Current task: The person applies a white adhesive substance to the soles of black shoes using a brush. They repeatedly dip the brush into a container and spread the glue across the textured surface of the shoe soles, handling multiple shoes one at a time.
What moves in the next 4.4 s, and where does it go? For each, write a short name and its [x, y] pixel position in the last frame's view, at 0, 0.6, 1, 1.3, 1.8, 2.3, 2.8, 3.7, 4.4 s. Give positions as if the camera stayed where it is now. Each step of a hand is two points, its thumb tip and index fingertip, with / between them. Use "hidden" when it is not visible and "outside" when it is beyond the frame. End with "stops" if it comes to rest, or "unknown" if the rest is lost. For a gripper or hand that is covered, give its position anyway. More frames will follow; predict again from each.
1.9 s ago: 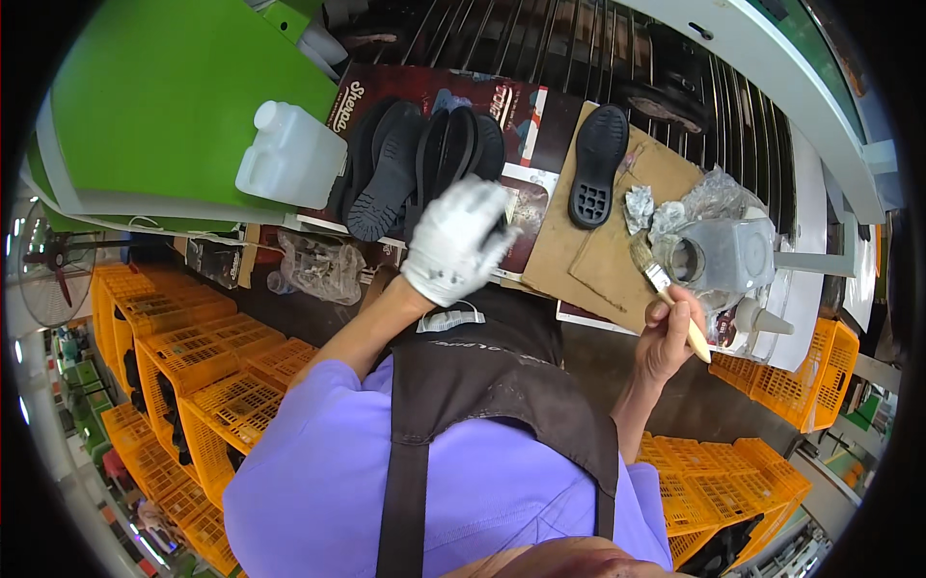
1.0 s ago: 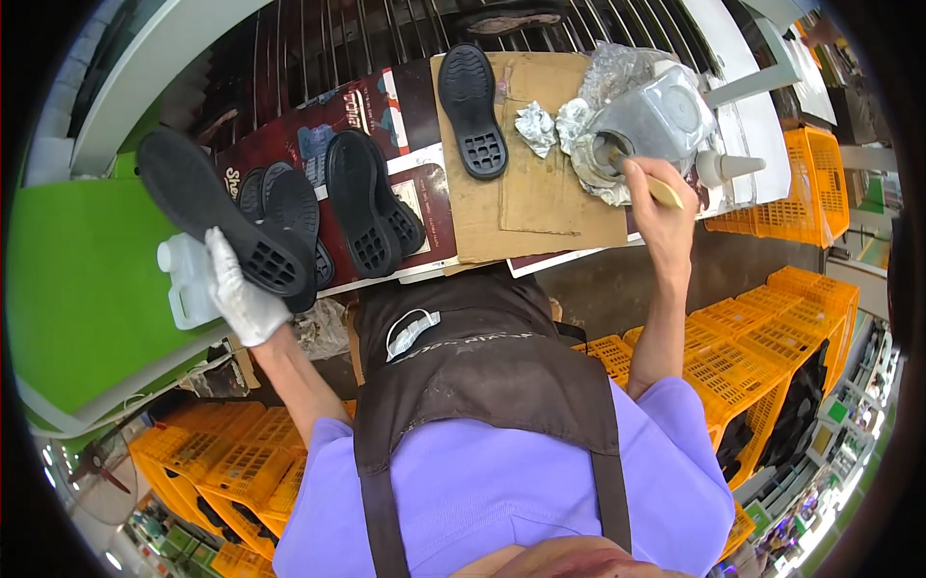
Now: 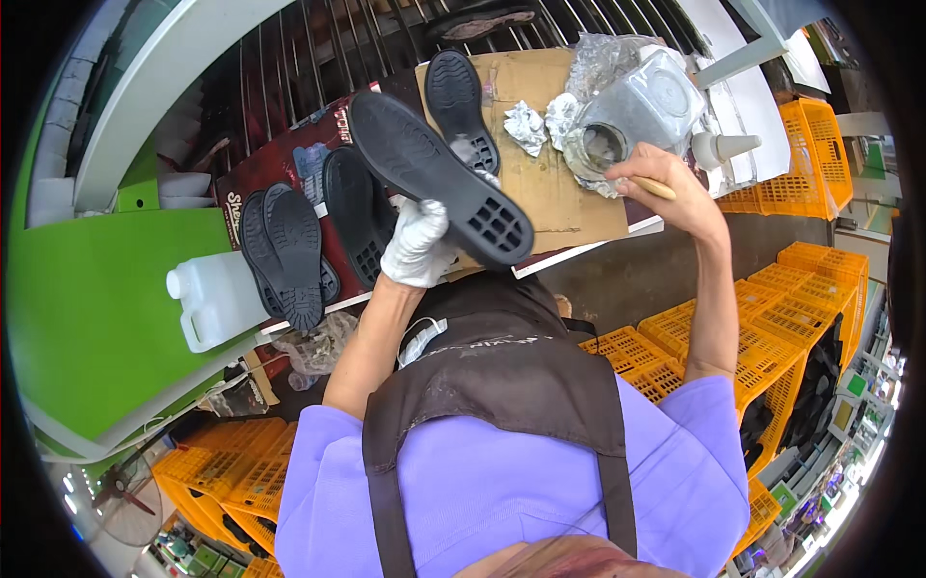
wooden-handled glue brush: [637, 179] [673, 164] [589, 185] [566, 182] [522, 207] [495, 232] [475, 239] [460, 258] [494, 236]
black rubber shoe sole: [438, 176] [419, 166] [432, 176] [433, 182] [437, 188] [446, 193] [454, 188] [485, 191] [487, 234]
left hand: [430, 207]/[467, 160] [493, 182]/[468, 135] [517, 178]/[508, 138] [515, 202]/[505, 159] [511, 198]/[456, 113] [463, 181]/[464, 127] [473, 184]/[475, 144] [526, 234]/[528, 217] [499, 300]/[509, 280]
right hand: [624, 189]/[615, 176] [679, 171]/[673, 158] [578, 225]/[590, 163] [539, 220]/[563, 160] [493, 242]/[516, 182] [468, 253]/[487, 204] [450, 263]/[466, 221] [439, 285]/[446, 245] [480, 253]/[476, 228]

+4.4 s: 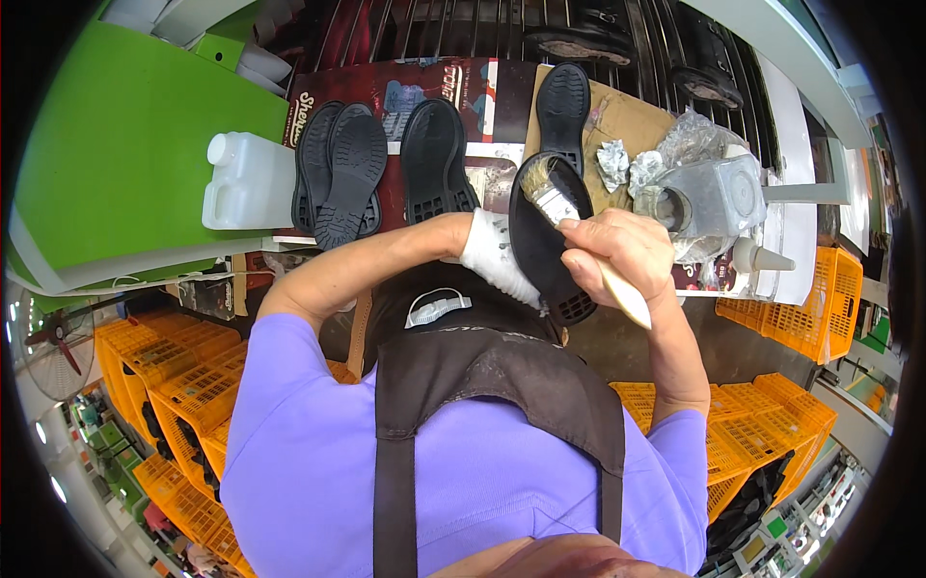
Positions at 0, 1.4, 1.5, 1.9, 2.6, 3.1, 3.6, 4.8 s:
wooden-handled glue brush: [582, 241] [581, 229] [580, 231] [565, 242] [563, 269] [555, 264] [562, 271] [646, 226]
black rubber shoe sole: [553, 238] [531, 196] [531, 193] [523, 175] [547, 213] [531, 250] [525, 267] [546, 234]
left hand: [535, 302]/[549, 288] [493, 191]/[529, 202] [493, 178]/[531, 190] [489, 159]/[528, 165] [538, 214]/[560, 190] [523, 247]/[556, 233] [512, 254]/[544, 250] [512, 195]/[553, 216]
right hand: [560, 250]/[572, 227] [565, 238]/[566, 222] [562, 239]/[562, 223] [549, 248]/[546, 231] [551, 281]/[546, 260] [557, 288]/[542, 271] [564, 297]/[548, 286] [637, 235]/[632, 219]

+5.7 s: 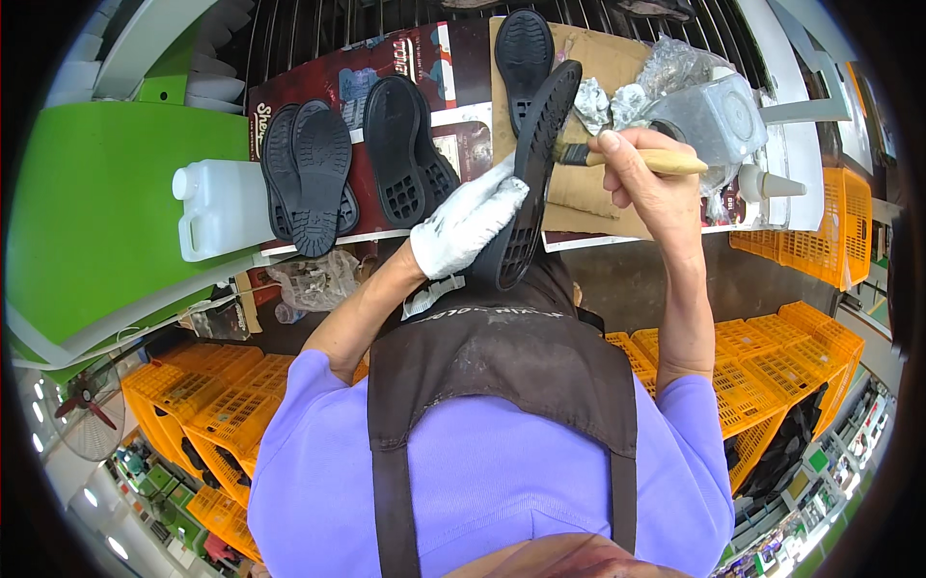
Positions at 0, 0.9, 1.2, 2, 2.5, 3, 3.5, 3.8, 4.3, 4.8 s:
wooden-handled glue brush: [622, 158] [606, 134] [547, 224] [616, 128] [577, 149] [564, 133] [592, 126] [533, 254] [540, 251] [625, 204]
black rubber shoe sole: [530, 173] [517, 172] [507, 162] [509, 165] [514, 160] [499, 159] [503, 165] [483, 141] [475, 118] [434, 174]
left hand: [519, 191]/[527, 160] [466, 157]/[521, 162] [455, 155]/[504, 151] [466, 160]/[510, 166] [493, 177]/[516, 165] [458, 157]/[508, 157] [453, 152]/[506, 151] [426, 146]/[489, 143] [416, 126]/[495, 124] [538, 198]/[486, 106]
right hand: [601, 136]/[597, 154] [603, 133]/[587, 125] [556, 250]/[534, 233] [601, 131]/[595, 115] [567, 133]/[558, 148] [558, 150]/[545, 123] [581, 146]/[568, 123] [530, 267]/[515, 250] [527, 266]/[516, 250] [619, 216]/[619, 181]

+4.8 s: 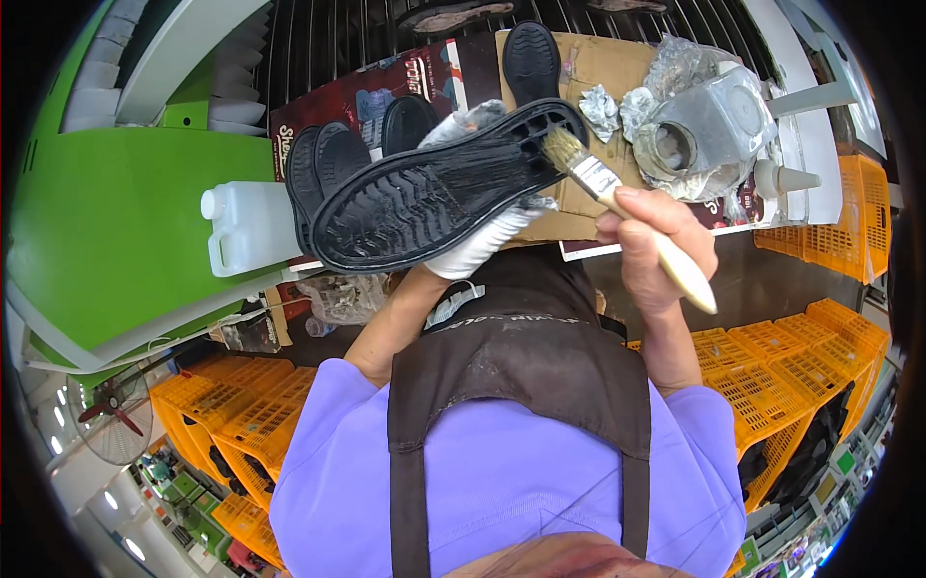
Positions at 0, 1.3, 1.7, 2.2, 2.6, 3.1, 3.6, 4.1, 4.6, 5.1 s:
wooden-handled glue brush: [627, 210] [630, 192] [555, 260] [626, 206] [734, 194] [705, 203] [665, 185] [700, 166] [723, 176] [700, 188]
black rubber shoe sole: [446, 191] [473, 216] [472, 203] [495, 151] [564, 68] hidden hidden hidden hidden hidden
black rubber shoe sole: [408, 124] [408, 124] [408, 124] [408, 124] [408, 124] [408, 124] [380, 152] [396, 165] [383, 150] [496, 126]
left hand: [546, 209]/[492, 122] [545, 205]/[522, 131] [537, 201]/[503, 128] [542, 218]/[542, 193] [482, 51]/[582, 69] outside [443, 186]/[396, 157] [414, 181]/[359, 169] [354, 155]/[377, 153] [471, 136]/[520, 121]
right hand: [620, 222]/[621, 188] [604, 175]/[613, 176] [523, 263]/[539, 242] [660, 203]/[632, 195] [766, 202]/[742, 195] [709, 190]/[699, 188] [673, 177]/[662, 171] [689, 158]/[692, 156] [711, 155]/[707, 162] [687, 186]/[688, 175]

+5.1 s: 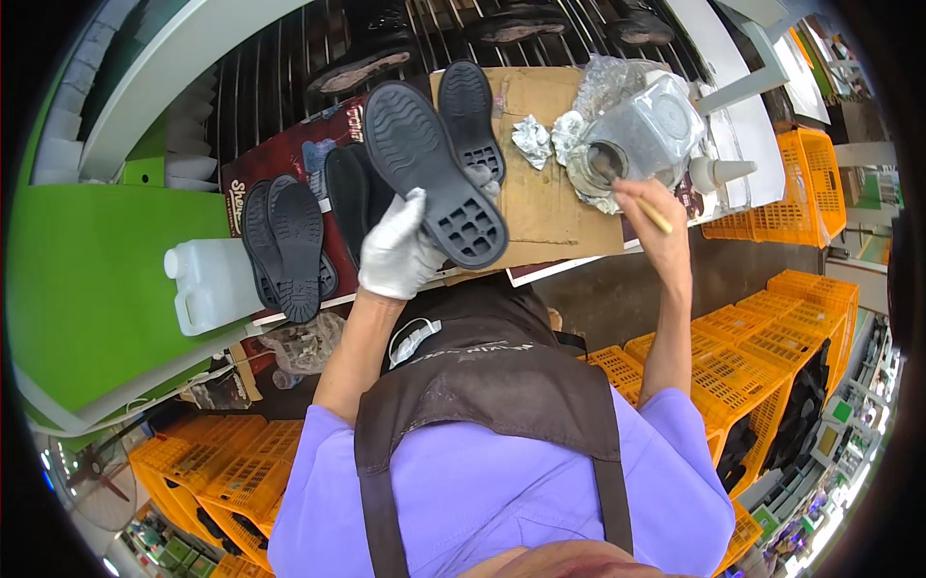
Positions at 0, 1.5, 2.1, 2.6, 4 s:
wooden-handled glue brush: [634, 198] [537, 242] [497, 256] [496, 262] [562, 162]
black rubber shoe sole: [433, 173] [444, 213] [463, 214] [489, 211] [489, 224]
left hand: [412, 183]/[456, 162] [522, 224]/[494, 159] [509, 244]/[493, 186] [529, 253]/[530, 219] [482, 284]/[503, 248]
right hand: [622, 198]/[621, 187] [514, 268]/[530, 215] [469, 282]/[487, 236] [468, 291]/[484, 241] [550, 162]/[543, 144]

